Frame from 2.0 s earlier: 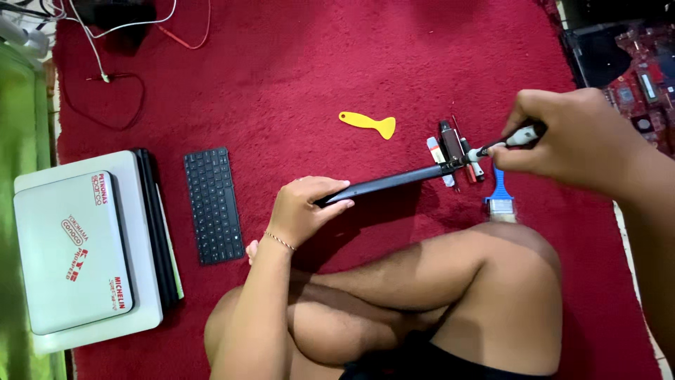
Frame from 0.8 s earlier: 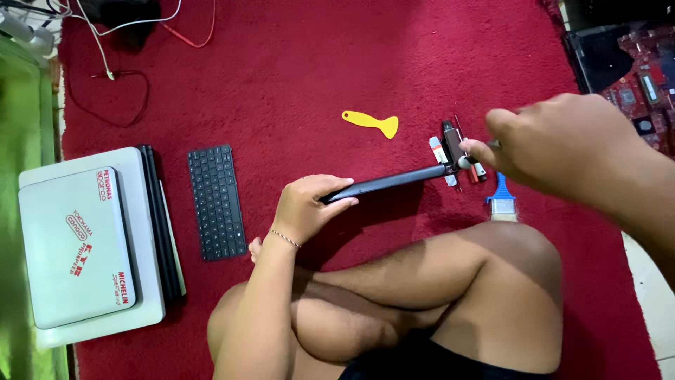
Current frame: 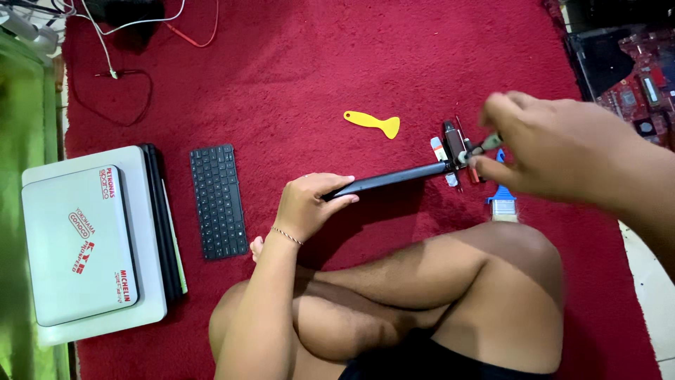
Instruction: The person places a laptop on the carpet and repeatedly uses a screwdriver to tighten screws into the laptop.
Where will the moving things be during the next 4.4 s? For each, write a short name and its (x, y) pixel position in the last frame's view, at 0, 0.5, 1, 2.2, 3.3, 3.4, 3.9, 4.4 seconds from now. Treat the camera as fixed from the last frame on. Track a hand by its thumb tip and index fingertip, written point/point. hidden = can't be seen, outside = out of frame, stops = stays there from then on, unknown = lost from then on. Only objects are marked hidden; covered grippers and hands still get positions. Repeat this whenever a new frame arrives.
black HP laptop: (389, 179) (389, 180) (390, 181) (392, 189) (373, 178) (370, 182) (365, 190) (362, 190)
black and white screwdriver: (481, 149) (478, 149) (479, 153) (437, 151) (429, 158) stops
left hand: (355, 200)/(352, 180) (356, 201)/(352, 182) (355, 202)/(353, 183) (342, 212)/(350, 187) (323, 183)/(297, 147) (321, 175)/(297, 148) (331, 200)/(315, 165) (351, 247)/(363, 202)
right hand: (475, 154)/(518, 137) (477, 158)/(499, 127) (481, 166)/(495, 133) (448, 165)/(441, 145) (410, 173)/(427, 176) (414, 171)/(426, 174) (401, 207)/(424, 181) (388, 238)/(372, 203)

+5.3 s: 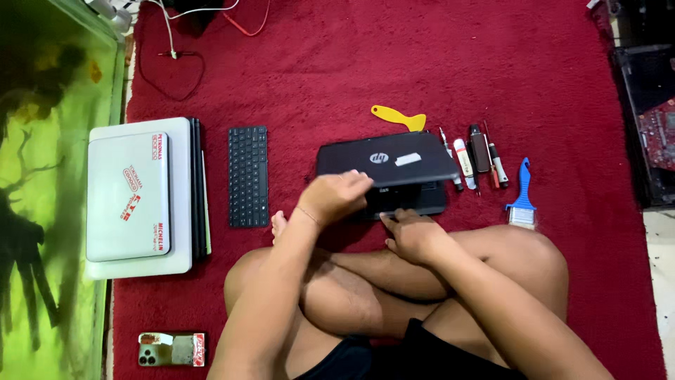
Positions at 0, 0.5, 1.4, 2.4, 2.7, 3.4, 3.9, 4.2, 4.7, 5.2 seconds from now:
black HP laptop: (386, 173) (387, 153) (381, 146) stops
black and white screwdriver: (450, 158) (450, 158) (449, 161) (422, 134) (419, 139) (397, 114) (404, 137) (400, 139) (409, 140) (432, 133)
left hand: (362, 199)/(372, 183) (348, 90)/(349, 87) (290, 194)/(282, 182) (309, 180)/(306, 183) (306, 167)/(303, 168) (333, 149)/(335, 145) (338, 140)/(342, 141) (338, 139)/(343, 141) (339, 141)/(346, 134) (393, 206)/(399, 198)
right hand: (386, 241)/(386, 220) (388, 241)/(385, 218) (445, 173)/(452, 168) (429, 143)/(428, 134) (429, 152)/(432, 137) (414, 122)/(424, 114) (411, 138)/(431, 133) (405, 139)/(425, 136) (415, 140)/(435, 137) (442, 132)/(461, 129)

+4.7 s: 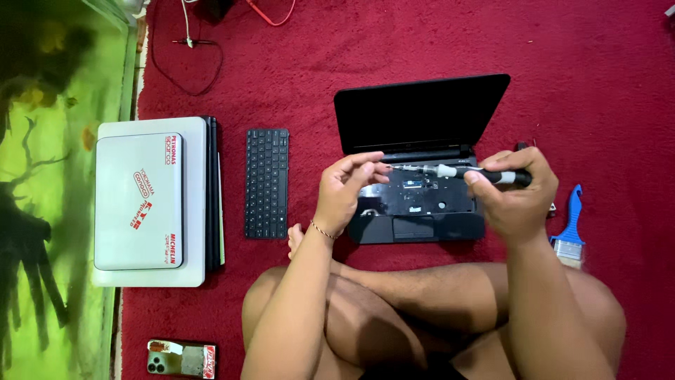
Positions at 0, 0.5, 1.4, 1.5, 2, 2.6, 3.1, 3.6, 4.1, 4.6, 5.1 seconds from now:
black HP laptop: (415, 161) (414, 161) (416, 182) stops
black and white screwdriver: (462, 173) (489, 165) (449, 182) (448, 183) (444, 187) (374, 188) (368, 184) (359, 185) (343, 186) stops
left hand: (377, 165)/(384, 156) (422, 227)/(429, 218) (385, 217)/(384, 193) (377, 206)/(376, 183) (384, 196)/(386, 187) (328, 179)/(329, 168) (329, 182)/(327, 164) (332, 185)/(331, 169) (353, 200)/(349, 179) (321, 180)/(330, 183) (328, 182)/(333, 185)
right hand: (466, 170)/(491, 170) (498, 163)/(523, 163) (458, 180)/(474, 171) (455, 180)/(474, 172) (452, 184)/(468, 175) (372, 189)/(376, 181) (366, 186)/(371, 177) (354, 195)/(360, 181) (346, 191)/(361, 180) (350, 193)/(357, 181) (342, 196)/(354, 172)

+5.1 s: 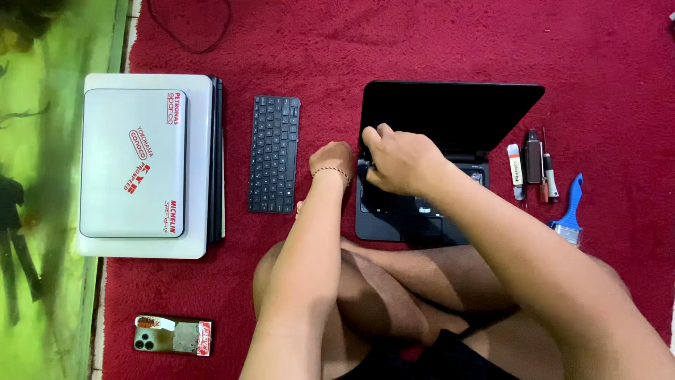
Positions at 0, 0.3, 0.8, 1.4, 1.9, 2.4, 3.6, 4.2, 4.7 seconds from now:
black and white screwdriver: (370, 159) (370, 159) (370, 158) hidden hidden hidden (472, 163) (480, 163) (474, 161)
left hand: (340, 157)/(344, 161) (349, 145)/(340, 144) (349, 135)/(349, 141) (350, 135)/(355, 133) (351, 135)/(356, 131) (352, 133)/(357, 130) (406, 151)/(412, 142) (416, 157)/(419, 144) (390, 147)/(400, 137)
right hand: (365, 168)/(377, 145) (368, 161)/(378, 147) (371, 163)/(378, 143) (377, 154)/(384, 146) (373, 153)/(384, 145) (374, 163)/(375, 146) (480, 167)/(496, 156) (490, 163)/(506, 153) (483, 161)/(499, 151)

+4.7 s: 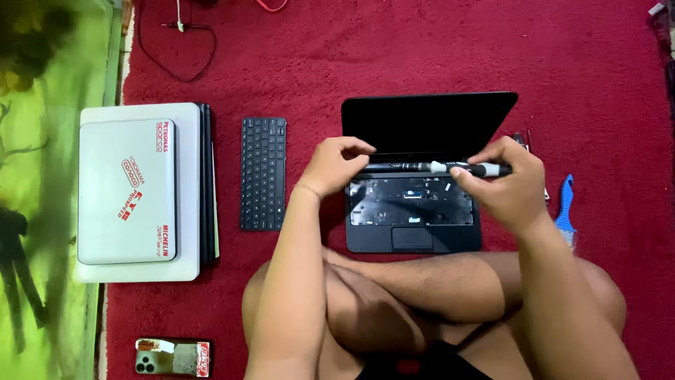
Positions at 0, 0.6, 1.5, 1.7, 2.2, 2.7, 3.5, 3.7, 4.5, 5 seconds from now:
black and white screwdriver: (450, 168) (392, 171) (367, 167) (368, 162) hidden hidden (371, 171) (373, 173) (382, 178) (438, 182)
left hand: (370, 159)/(379, 148) (354, 177)/(360, 181) (369, 185)/(365, 156) (367, 171)/(376, 152) (386, 176)/(386, 140) (386, 182)/(387, 149) (332, 165)/(340, 154) (314, 173)/(321, 164) (320, 174)/(329, 179) (323, 181)/(322, 182)
right hand: (459, 168)/(474, 157) (390, 175)/(399, 166) (375, 176)/(380, 161) (367, 164)/(385, 155) (379, 168)/(380, 153) (373, 162)/(382, 148) (371, 172)/(383, 161) (373, 179)/(374, 159) (386, 183)/(394, 170) (445, 186)/(453, 181)

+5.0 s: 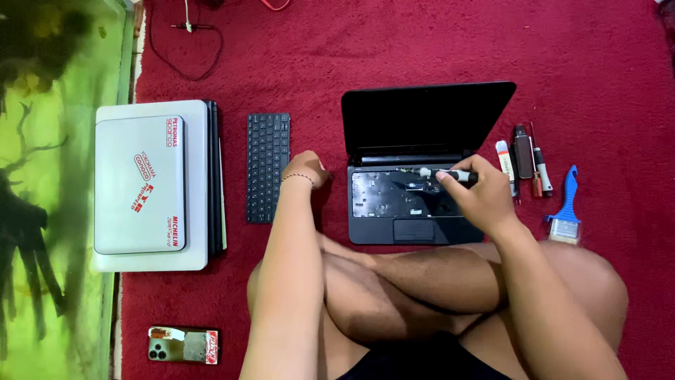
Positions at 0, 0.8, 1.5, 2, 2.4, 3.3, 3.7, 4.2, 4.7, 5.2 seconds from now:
black and white screwdriver: (438, 173) (465, 149) (467, 159) (467, 160) (467, 163) (459, 165) (448, 168) (444, 169) (422, 164) (424, 163)
left hand: (326, 174)/(325, 176) (388, 157)/(396, 148) (398, 152)/(410, 154) (400, 153)/(410, 155) (402, 163)/(412, 164) (410, 207)/(413, 190) (411, 204)/(414, 185) (414, 205)/(414, 184) (430, 182)/(426, 145) (438, 180)/(443, 126)
right hand: (444, 177)/(453, 172) (476, 150)/(490, 143) (473, 158)/(490, 153) (474, 160)/(491, 153) (474, 162)/(488, 155) (457, 169)/(465, 159) (444, 173)/(452, 163) (439, 175)/(446, 164) (430, 167)/(439, 157) (437, 173)/(446, 162)

